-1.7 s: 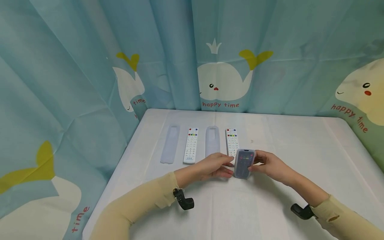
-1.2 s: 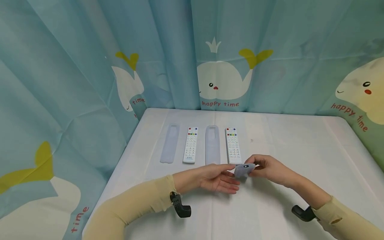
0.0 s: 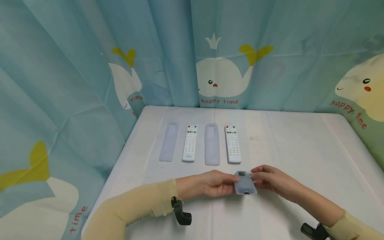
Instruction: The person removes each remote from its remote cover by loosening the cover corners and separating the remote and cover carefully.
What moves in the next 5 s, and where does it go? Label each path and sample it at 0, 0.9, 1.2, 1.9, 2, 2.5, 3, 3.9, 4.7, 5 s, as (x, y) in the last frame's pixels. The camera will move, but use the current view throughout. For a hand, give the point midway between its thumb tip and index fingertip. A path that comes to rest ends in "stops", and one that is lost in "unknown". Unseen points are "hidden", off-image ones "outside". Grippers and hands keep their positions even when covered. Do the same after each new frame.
black remote control: (245, 183) (241, 183) (240, 175) (239, 160) stops
translucent silicone remote cover: (245, 183) (241, 184) (240, 176) (239, 161) stops
left hand: (241, 182) (238, 176) (237, 169) (236, 156) (236, 156) (239, 154) (239, 155) stops
right hand: (251, 175) (246, 176) (246, 170) (245, 159) (245, 159) (247, 149) (245, 149) (246, 144) (240, 143) (239, 145)

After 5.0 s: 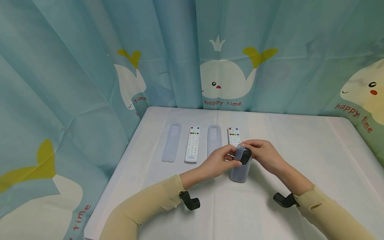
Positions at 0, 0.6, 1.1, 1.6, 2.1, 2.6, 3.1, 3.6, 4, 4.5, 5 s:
black remote control: (242, 162) (242, 162) (242, 162) (242, 162) (242, 161) (242, 162) (244, 159) (242, 156) (243, 155) (245, 154) (247, 153)
left hand: (241, 159) (241, 160) (241, 158) (241, 148) (239, 149) (237, 156) (239, 156) (240, 153) (244, 159) (244, 162) (244, 166)
right hand: (242, 147) (239, 148) (248, 150) (245, 152) (246, 152) (246, 152) (249, 147) (249, 141) (248, 139) (249, 139) (250, 137)

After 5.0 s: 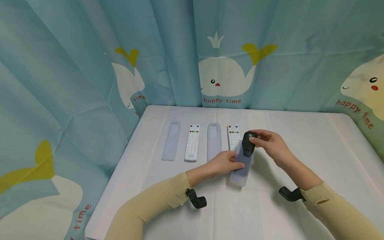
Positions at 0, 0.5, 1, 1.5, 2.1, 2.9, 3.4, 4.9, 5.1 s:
black remote control: (247, 151) (247, 149) (248, 147) (246, 144) (248, 142) (249, 142) (250, 140) (272, 125) (271, 128)
translucent silicone remote cover: (241, 165) (241, 167) (242, 167) (241, 166) (243, 167) (244, 169) (245, 170) (243, 179) (245, 177)
right hand: (250, 135) (252, 133) (253, 131) (249, 132) (253, 129) (253, 131) (252, 134) (278, 118) (277, 121)

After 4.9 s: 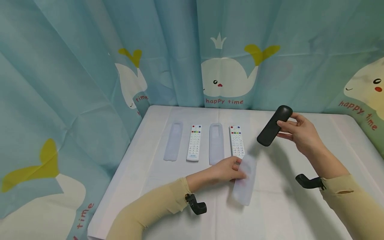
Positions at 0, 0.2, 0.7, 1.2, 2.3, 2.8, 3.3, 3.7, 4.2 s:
black remote control: (274, 125) (273, 129) (272, 131) (274, 131) (279, 143) (281, 149) stops
translucent silicone remote cover: (245, 180) (247, 178) (246, 177) (247, 178) (250, 179) (251, 179) (256, 174) (258, 162) (261, 148)
left hand: (246, 172) (247, 170) (247, 170) (248, 170) (250, 171) (251, 171) (256, 166) (257, 156) (259, 142)
right hand: (280, 119) (280, 122) (276, 126) (278, 128) (285, 149) (289, 153) (290, 153) (291, 152) (293, 150)

